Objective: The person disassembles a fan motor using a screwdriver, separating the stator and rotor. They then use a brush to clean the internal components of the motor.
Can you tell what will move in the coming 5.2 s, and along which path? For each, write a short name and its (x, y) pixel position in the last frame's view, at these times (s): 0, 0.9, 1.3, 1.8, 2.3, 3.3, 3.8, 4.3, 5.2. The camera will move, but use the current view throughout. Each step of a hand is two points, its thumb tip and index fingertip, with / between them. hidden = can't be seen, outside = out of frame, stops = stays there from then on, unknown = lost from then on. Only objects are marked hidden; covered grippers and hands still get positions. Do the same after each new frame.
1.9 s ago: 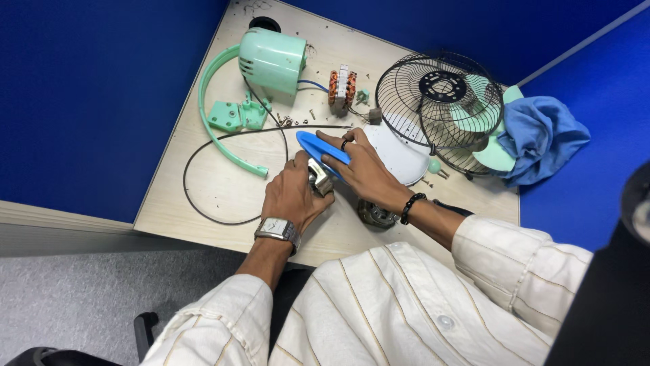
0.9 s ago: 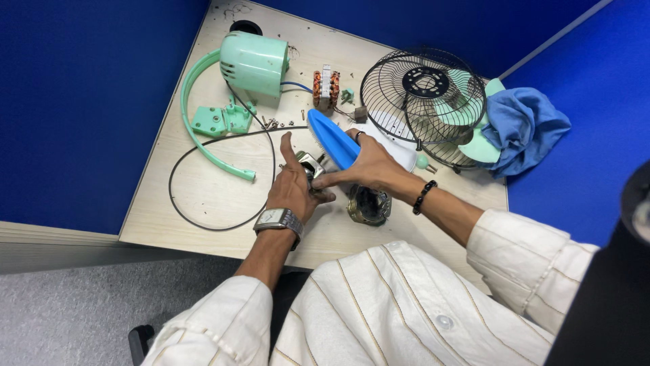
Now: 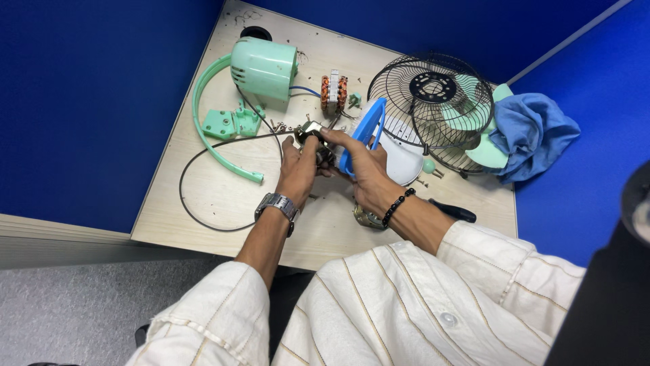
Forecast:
blue scrub brush: (364, 135) (382, 115) (382, 117) (390, 115) (382, 107) (439, 75) (418, 89) (380, 112) (381, 84)
motor rotor with steel shaft: (322, 153) (324, 147) (322, 150) (333, 141) (325, 129) (316, 142) (320, 125) (283, 126) (330, 155)
shiny slotted motor end cover: (311, 136) (320, 122) (318, 124) (324, 120) (323, 111) (376, 80) (362, 94) (343, 126) (339, 147)
left hand: (316, 135)/(301, 135) (322, 134)/(327, 137) (328, 131)/(329, 146) (331, 129)/(321, 158) (329, 122)/(326, 132) (325, 95)/(333, 109) (347, 99)/(332, 95) (273, 98)/(292, 117) (337, 126)/(348, 141)
right hand: (327, 135)/(333, 138) (338, 132)/(379, 120) (337, 134)/(369, 114) (346, 126)/(362, 119) (344, 127)/(363, 112) (367, 114)/(406, 78) (352, 130)/(396, 75) (334, 154)/(379, 96) (347, 106)/(374, 83)

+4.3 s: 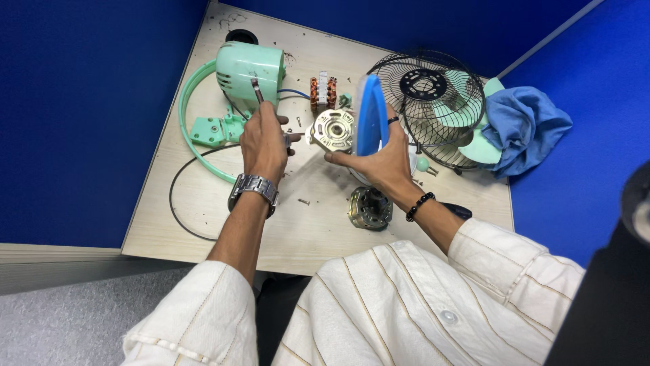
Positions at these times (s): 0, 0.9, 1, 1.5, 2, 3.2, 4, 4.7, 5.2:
blue scrub brush: (371, 116) (371, 88) (375, 89) (417, 77) (393, 88) (411, 81) (506, 112) (434, 139) (407, 124)
motor rotor with steel shaft: (276, 132) (323, 160) (325, 158) (315, 149) (325, 144) (337, 161) (348, 163) (379, 171) (374, 163)
shiny slotted motor end cover: (334, 130) (338, 145) (339, 146) (341, 155) stops
left hand: (265, 106)/(285, 123) (329, 130)/(341, 145) (332, 132)/(344, 145) (322, 135)/(327, 149) (338, 127)/(340, 138) (348, 124)/(353, 145) (379, 131)/(373, 134) (400, 181)/(398, 163) (397, 183)/(380, 159)
right hand: (327, 159)/(369, 99) (338, 111)/(364, 87) (344, 109)/(364, 92) (383, 103)/(409, 79) (357, 116)/(381, 87) (368, 114)/(385, 88) (464, 138)/(485, 113) (423, 158)/(436, 127) (402, 140)/(411, 125)

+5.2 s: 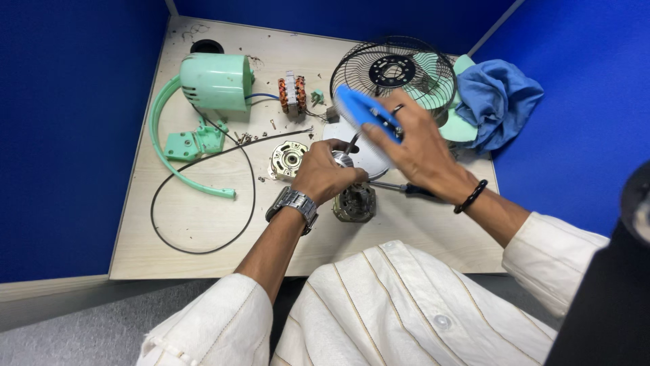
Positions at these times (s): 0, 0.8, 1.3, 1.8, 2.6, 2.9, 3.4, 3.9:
blue scrub brush: (368, 116) (350, 117) (389, 90) (347, 133) (364, 106) (376, 115) (349, 99) (358, 129)
motor rotor with steel shaft: (342, 160) (337, 155) (321, 161) (327, 177) (319, 168) (314, 166) (298, 151) (326, 123)
left hand: (367, 177)/(349, 153) (350, 168)/(340, 150) (332, 156)/(337, 162) (348, 171)/(359, 172) (338, 169)/(339, 180) (324, 164)/(317, 170) (305, 139)/(312, 165) (311, 124)/(312, 109)
right hand: (364, 133)/(372, 116) (359, 115)/(372, 98) (370, 102)/(381, 89) (353, 154)/(351, 121) (355, 119)/(367, 101) (361, 118)/(374, 108) (356, 110)/(367, 93) (352, 116)/(343, 124)

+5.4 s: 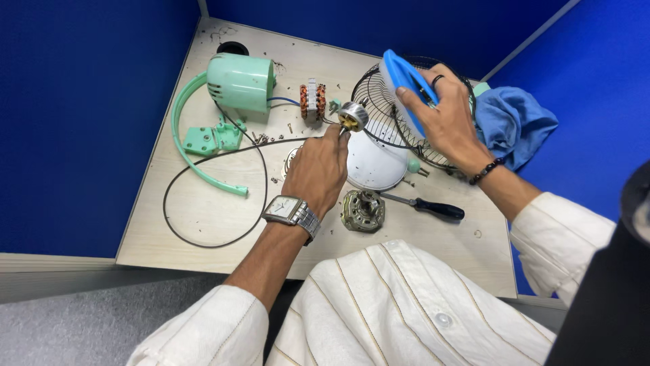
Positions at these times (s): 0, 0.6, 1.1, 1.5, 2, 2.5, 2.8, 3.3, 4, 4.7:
blue scrub brush: (408, 89) (396, 109) (395, 119) (393, 132) (360, 161) (404, 80) (374, 98) (360, 101) (376, 109) (374, 105)
motor rotor with steel shaft: (351, 117) (351, 124) (354, 131) (360, 138) (290, 76) (340, 70) (336, 95) (352, 135) (329, 129) (347, 121)
left hand: (345, 139)/(337, 139) (359, 132)/(338, 134) (349, 150)/(336, 139) (350, 149)/(341, 139) (292, 94)/(285, 85) (326, 89)/(321, 80) (327, 106)/(319, 98) (334, 145)/(338, 135) (318, 135)/(311, 137) (338, 126)/(344, 152)
right hand: (387, 91)/(398, 78) (393, 106)/(399, 103) (391, 116)/(393, 105) (385, 130)/(401, 121) (351, 169)/(358, 148) (399, 77)/(405, 51) (363, 112)/(378, 87) (352, 113)/(367, 99) (370, 103)/(382, 93) (360, 120)/(375, 95)

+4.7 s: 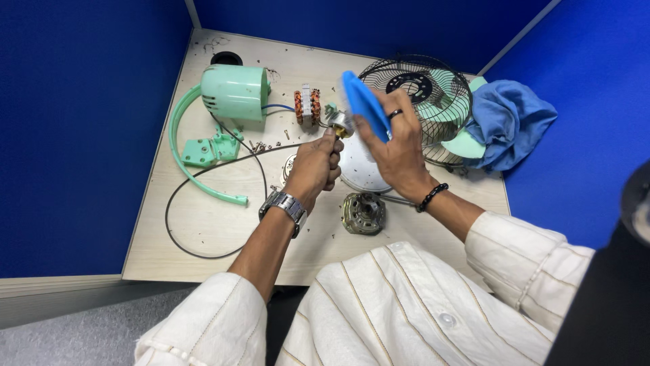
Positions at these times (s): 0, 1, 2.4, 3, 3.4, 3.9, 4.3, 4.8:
blue scrub brush: (366, 106) (371, 120) (440, 191) (446, 174) (383, 145) (384, 117) (383, 122) (385, 147)
motor rotor with steel shaft: (339, 123) (320, 135) (275, 146) (271, 150) stops
shiny slotted motor end cover: (290, 169) (290, 169) (290, 169) (330, 160) (357, 149) (364, 136) (359, 140) (366, 140)
left hand: (331, 128)/(339, 154) (311, 140)/(312, 168) (274, 155)/(261, 156) (327, 196)/(305, 145) (365, 182)/(330, 121) (378, 173)/(358, 113) (375, 174)/(355, 118) (381, 180)/(367, 123)
right hand: (352, 121)/(366, 96) (367, 114)/(377, 108) (433, 186)/(441, 178) (439, 168)/(441, 167) (380, 168)/(382, 137) (378, 147)/(379, 113) (377, 155)/(372, 122) (389, 154)/(385, 121)

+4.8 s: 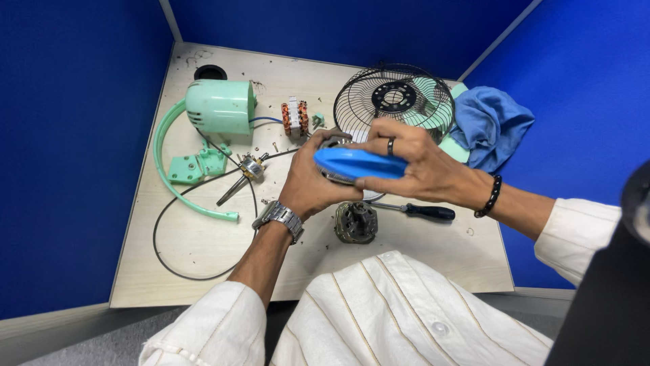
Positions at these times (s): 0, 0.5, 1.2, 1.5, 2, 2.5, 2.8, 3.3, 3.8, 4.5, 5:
blue scrub brush: (360, 164) (371, 138) (404, 93) (396, 135) (373, 141) (421, 168) (408, 204) (371, 229) (360, 211) (329, 181) (370, 211)
shiny slotted motor end cover: (338, 160) (344, 162) (331, 148) (330, 138) (324, 148) (308, 169) (307, 188) (290, 184) stops
dark metal motor cover with raised hub: (355, 223) (355, 223) (355, 223) (355, 223) (355, 223) (355, 223) (355, 223) (349, 226) (339, 209) stops
left hand: (358, 196)/(343, 139) (362, 194)/(340, 140) (355, 168)/(331, 131) (319, 121)/(330, 124) (295, 130)/(333, 127) (332, 177)/(299, 153) (322, 206)/(306, 161) (353, 257)/(339, 211) (350, 237)/(339, 202) (345, 246)/(333, 203) (349, 250)/(337, 202)
right hand: (364, 170)/(359, 139) (362, 169)/(357, 134) (393, 96)/(400, 79) (396, 127)/(392, 125) (362, 159)/(372, 128) (418, 167)/(422, 153) (403, 202)/(409, 191) (373, 223)/(385, 226) (355, 212)/(364, 211) (327, 180)/(341, 178) (371, 199)/(374, 214)

